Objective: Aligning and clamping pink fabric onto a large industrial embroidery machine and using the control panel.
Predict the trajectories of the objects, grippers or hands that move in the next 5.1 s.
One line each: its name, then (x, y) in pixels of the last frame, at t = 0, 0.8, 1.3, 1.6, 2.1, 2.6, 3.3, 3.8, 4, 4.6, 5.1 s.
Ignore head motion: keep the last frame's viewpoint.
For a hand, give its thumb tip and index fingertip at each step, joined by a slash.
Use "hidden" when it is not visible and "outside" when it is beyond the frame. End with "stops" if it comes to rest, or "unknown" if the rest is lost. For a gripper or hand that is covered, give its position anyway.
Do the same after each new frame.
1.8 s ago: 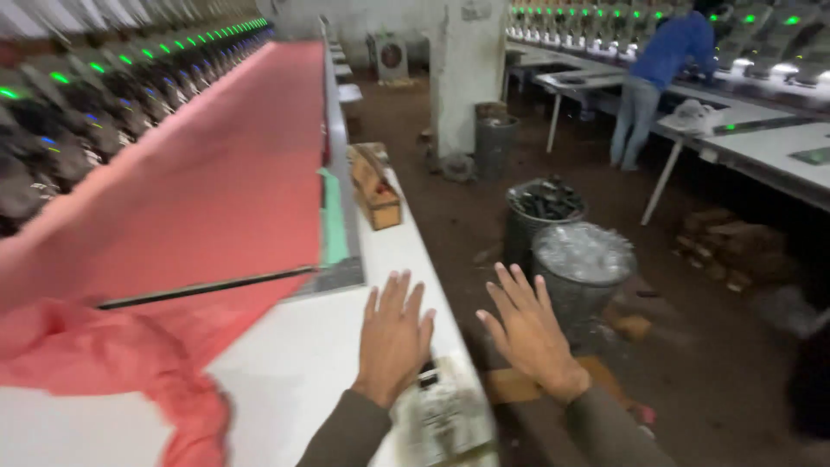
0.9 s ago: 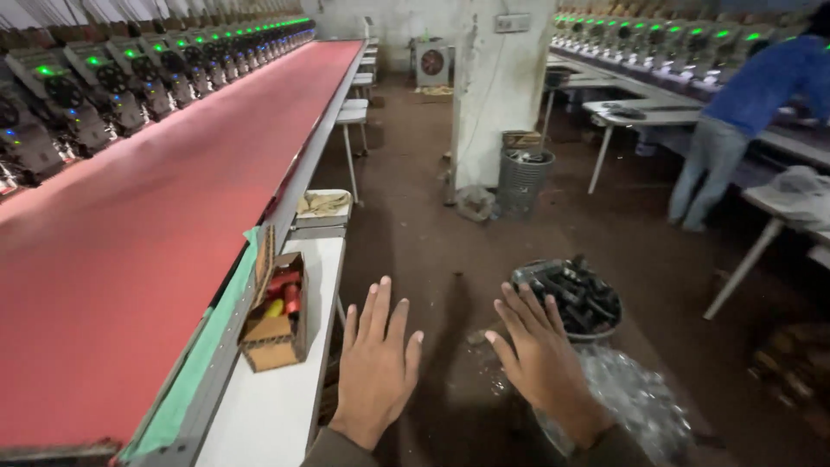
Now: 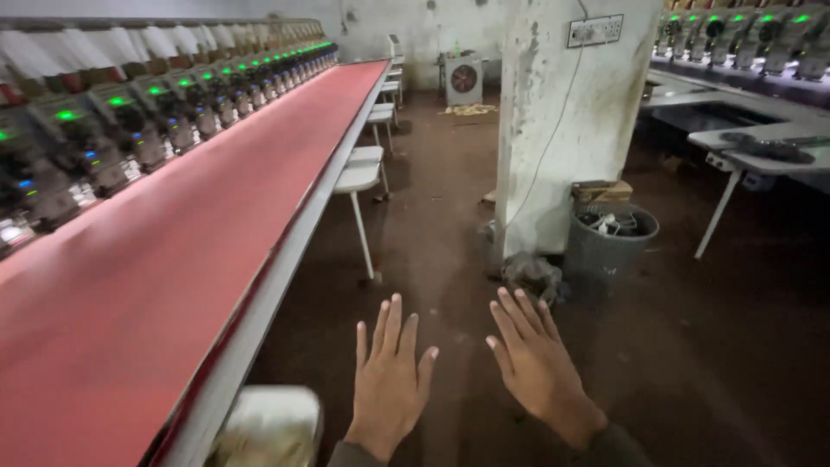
left hand: (436, 355)/(418, 322) (419, 156)/(415, 145) (424, 118)/(424, 112) (424, 107)/(425, 99) (427, 89)/(425, 81) (428, 78)/(426, 71) (427, 67)/(425, 65) (425, 67)/(424, 64) (425, 68)/(424, 66) (426, 61)/(423, 57) (425, 57)/(421, 54)
right hand: (492, 348)/(493, 309) (449, 152)/(449, 138) (448, 120)/(449, 111) (442, 105)/(442, 97) (442, 90)/(445, 81) (440, 80)/(442, 73) (438, 69)/(440, 64) (436, 71)/(437, 67) (436, 70)/(437, 67) (434, 61)/(436, 57) (432, 60)/(433, 55)

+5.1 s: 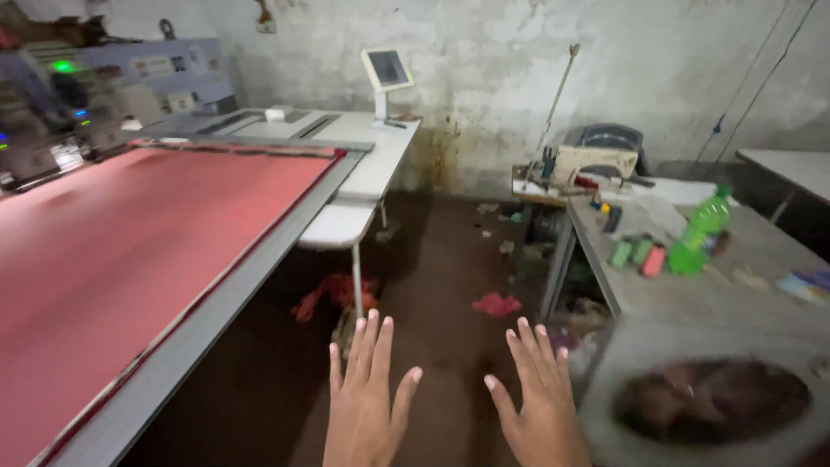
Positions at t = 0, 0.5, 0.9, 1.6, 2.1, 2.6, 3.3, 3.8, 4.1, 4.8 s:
left hand: (419, 366)/(391, 316) (431, 191)/(420, 170) (429, 133)/(418, 119) (404, 102)/(393, 94) (384, 99)/(371, 94) (381, 100)/(367, 97) (380, 96)/(367, 89) (375, 100)/(362, 93) (373, 105)/(361, 99) (374, 106)/(362, 99)
right hand: (493, 375)/(512, 326) (476, 196)/(481, 180) (457, 130)/(459, 118) (421, 104)/(421, 98) (392, 101)/(388, 97) (385, 102)/(380, 98) (386, 96)/(382, 87) (378, 99)/(372, 89) (375, 104)/(367, 95) (374, 107)/(363, 94)

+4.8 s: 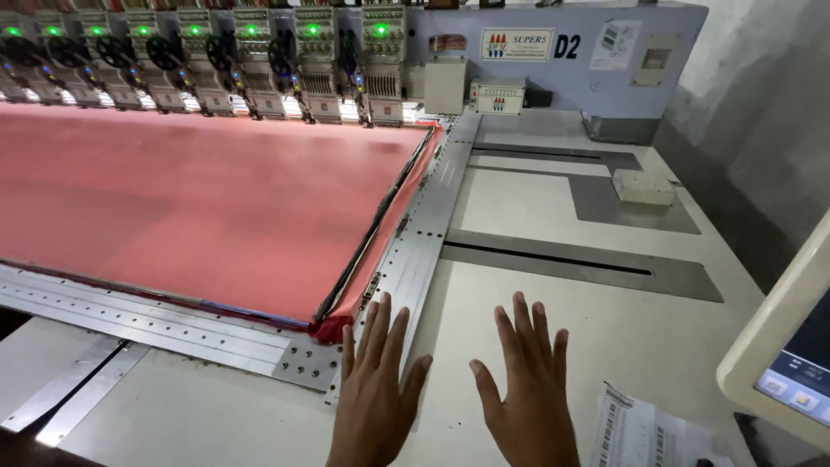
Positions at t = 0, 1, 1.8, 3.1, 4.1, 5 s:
left hand: (427, 357)/(404, 306) (386, 405)/(350, 355) outside/(65, 454) outside outside outside
right hand: (476, 362)/(498, 306) (420, 404)/(444, 332) outside/(191, 402) outside outside outside

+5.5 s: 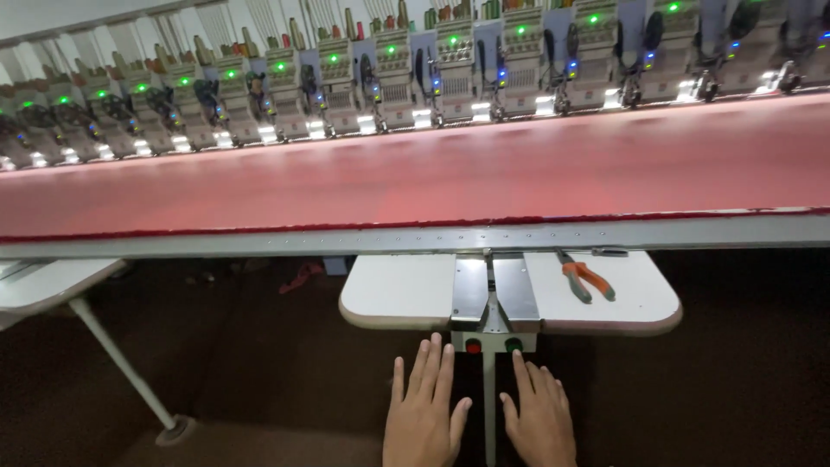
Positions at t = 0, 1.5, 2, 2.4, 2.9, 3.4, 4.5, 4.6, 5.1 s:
left hand: (469, 398)/(449, 346) (430, 374)/(405, 318) (423, 336)/(408, 281) (463, 346)/(452, 295) (479, 356)/(465, 303) (675, 332)/(661, 260) outside outside unknown
right hand: (503, 396)/(517, 354) (465, 356)/(498, 296) (483, 346)/(515, 292) (506, 352)/(538, 298) (522, 375)/(552, 319) (783, 344)/outside unknown

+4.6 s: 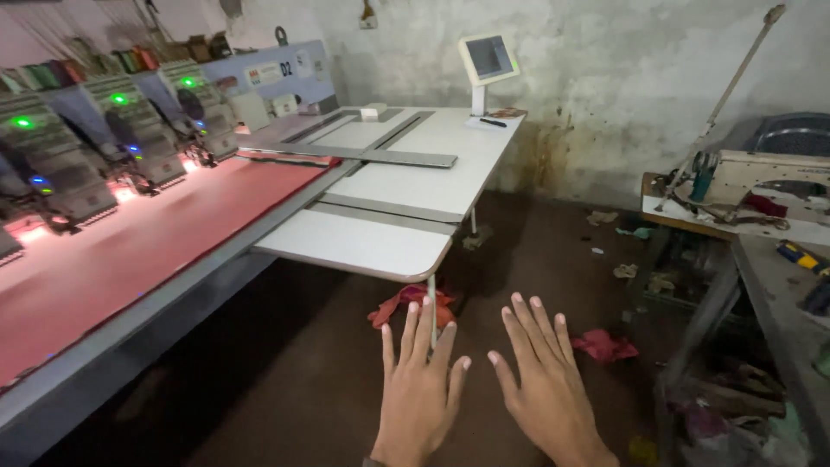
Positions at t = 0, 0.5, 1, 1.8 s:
left hand: (466, 361)/(454, 327) (517, 237)/(503, 207) (546, 173)/(536, 153) (531, 122)/(522, 109)
right hand: (491, 359)/(504, 311) (553, 227)/(564, 192) (563, 169)/(572, 141) (548, 109)/(550, 93)

